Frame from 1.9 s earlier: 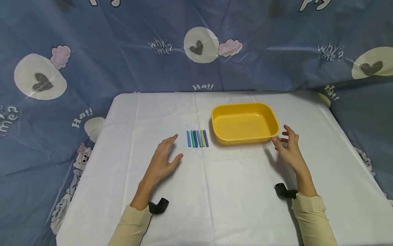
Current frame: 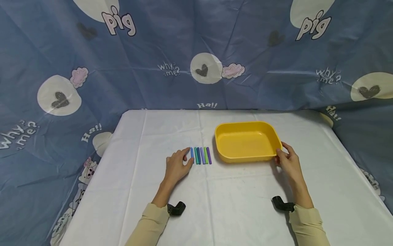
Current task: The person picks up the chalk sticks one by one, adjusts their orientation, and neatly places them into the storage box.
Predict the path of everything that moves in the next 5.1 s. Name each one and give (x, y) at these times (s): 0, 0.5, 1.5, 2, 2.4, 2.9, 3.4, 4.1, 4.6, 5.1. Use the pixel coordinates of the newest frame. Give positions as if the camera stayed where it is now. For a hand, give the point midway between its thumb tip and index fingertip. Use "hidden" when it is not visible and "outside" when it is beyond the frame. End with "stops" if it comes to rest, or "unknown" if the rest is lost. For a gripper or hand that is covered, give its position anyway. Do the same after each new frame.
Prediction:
light blue chalk stick: (192, 154) (193, 154) (191, 151) (192, 148) (195, 145) (202, 140) (212, 136) (222, 135) (227, 135) (230, 135)
left hand: (188, 153) (190, 151) (188, 149) (187, 144) (191, 141) (197, 135) (207, 131) (217, 130) (221, 130) (224, 130)

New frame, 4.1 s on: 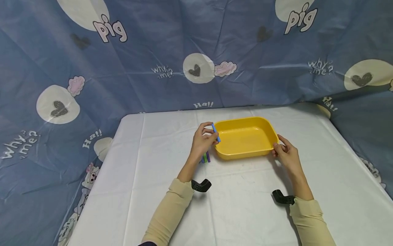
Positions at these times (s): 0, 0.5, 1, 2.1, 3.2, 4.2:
light blue chalk stick: (216, 133) (221, 133) (224, 132) (232, 130) (240, 131) (243, 132)
left hand: (212, 129) (216, 128) (219, 128) (228, 125) (236, 126) (239, 128)

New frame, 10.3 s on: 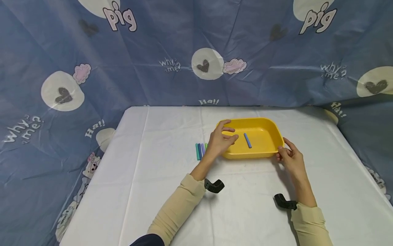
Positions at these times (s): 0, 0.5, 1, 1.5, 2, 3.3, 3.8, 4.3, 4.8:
teal green chalk stick: (197, 152) (197, 152) (197, 152) (197, 152) (197, 152) (196, 150) (195, 150) (198, 145) (205, 142)
left hand: (231, 128) (225, 128) (214, 129) (203, 132) (190, 138) (194, 147) (192, 146) (194, 141) (199, 137)

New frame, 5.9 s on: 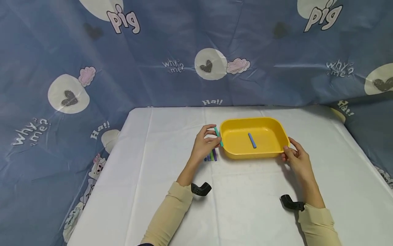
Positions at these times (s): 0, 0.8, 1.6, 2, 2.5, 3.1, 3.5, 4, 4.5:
teal green chalk stick: (219, 137) (226, 133) (236, 134) (240, 134) (242, 133) (245, 135) (245, 135) stops
left hand: (215, 132) (223, 128) (232, 129) (236, 129) (238, 129) (241, 130) (242, 131) stops

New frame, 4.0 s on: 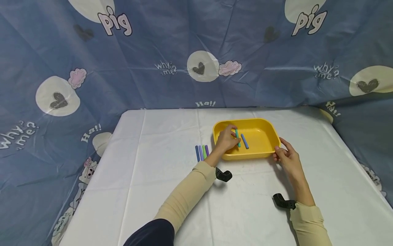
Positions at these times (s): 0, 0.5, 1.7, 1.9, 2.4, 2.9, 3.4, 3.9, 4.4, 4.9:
left hand: (235, 133) (236, 134) (234, 139) (234, 141) (235, 141) (235, 137) (234, 134) (233, 131) (228, 129) (223, 129)

